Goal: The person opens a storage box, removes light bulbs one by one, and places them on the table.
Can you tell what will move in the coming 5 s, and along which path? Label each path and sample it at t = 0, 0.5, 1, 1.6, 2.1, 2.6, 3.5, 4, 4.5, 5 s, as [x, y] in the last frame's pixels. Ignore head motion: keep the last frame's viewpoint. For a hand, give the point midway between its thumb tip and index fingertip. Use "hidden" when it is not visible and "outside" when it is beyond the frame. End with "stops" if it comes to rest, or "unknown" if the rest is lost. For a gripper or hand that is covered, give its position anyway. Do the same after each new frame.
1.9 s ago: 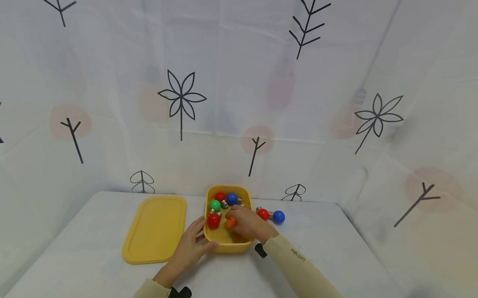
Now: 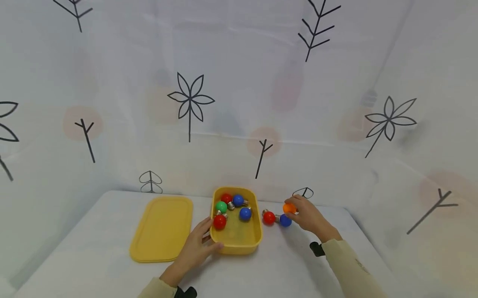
orange light bulb: [289, 209] [297, 214] [299, 219] [298, 221] [299, 221] [300, 222] stops
right hand: [292, 210] [300, 215] [302, 220] [302, 223] [302, 223] [291, 217] [256, 212] [248, 215] [244, 219] [244, 220]

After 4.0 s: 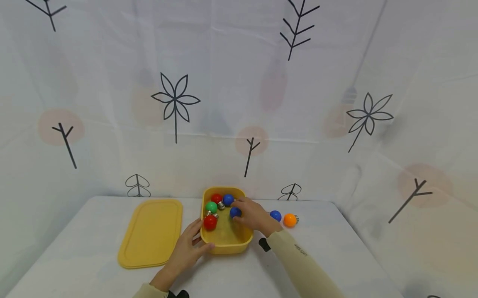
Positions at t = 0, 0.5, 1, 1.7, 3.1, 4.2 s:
blue light bulb: [235, 214] [233, 214] [232, 215] [231, 217] [232, 207] [258, 215]
right hand: [238, 214] [234, 218] [234, 219] [233, 220] [236, 210] [262, 218]

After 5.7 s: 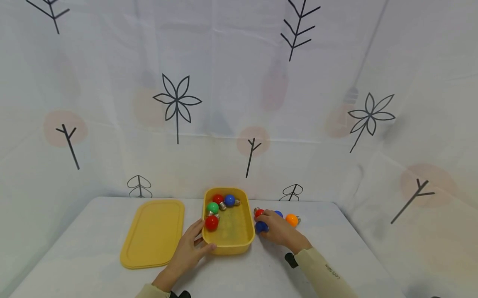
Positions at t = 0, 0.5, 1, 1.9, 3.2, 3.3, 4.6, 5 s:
right hand: [263, 230] [264, 225] [257, 214] [236, 212] [217, 215] [216, 216] [215, 226] [215, 225]

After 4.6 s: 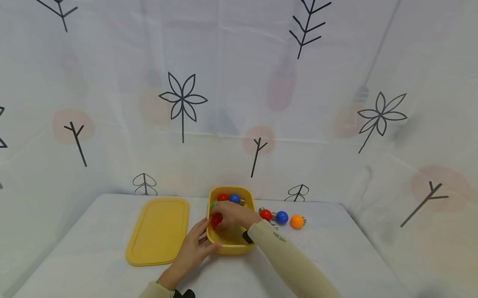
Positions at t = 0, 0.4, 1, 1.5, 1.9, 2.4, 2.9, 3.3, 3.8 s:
red light bulb: [217, 219] [217, 219] [219, 212] [231, 209] [246, 207] [264, 211] [274, 217] [280, 225] [283, 231]
right hand: [220, 225] [220, 224] [223, 216] [235, 212] [249, 211] [266, 214] [277, 221] [283, 228] [287, 235]

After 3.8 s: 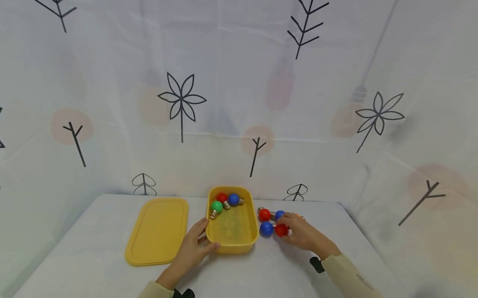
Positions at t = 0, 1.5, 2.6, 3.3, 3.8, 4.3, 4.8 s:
right hand: [285, 235] [279, 227] [247, 210] [231, 204] [224, 205] [219, 210] [219, 212]

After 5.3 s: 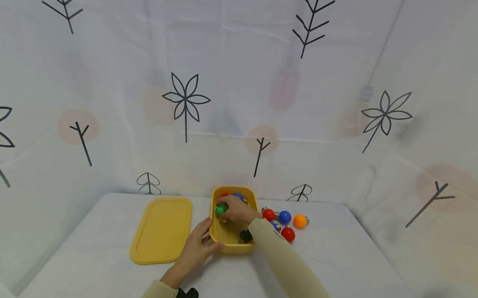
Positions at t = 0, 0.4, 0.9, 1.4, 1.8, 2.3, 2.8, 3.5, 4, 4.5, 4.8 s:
green light bulb: [221, 211] [222, 211] [222, 210] [227, 203] [238, 202] [260, 206] [283, 213] [299, 225] [299, 230] stops
right hand: [224, 213] [224, 214] [225, 212] [229, 207] [240, 205] [263, 209] [285, 215] [303, 227] [303, 232] stops

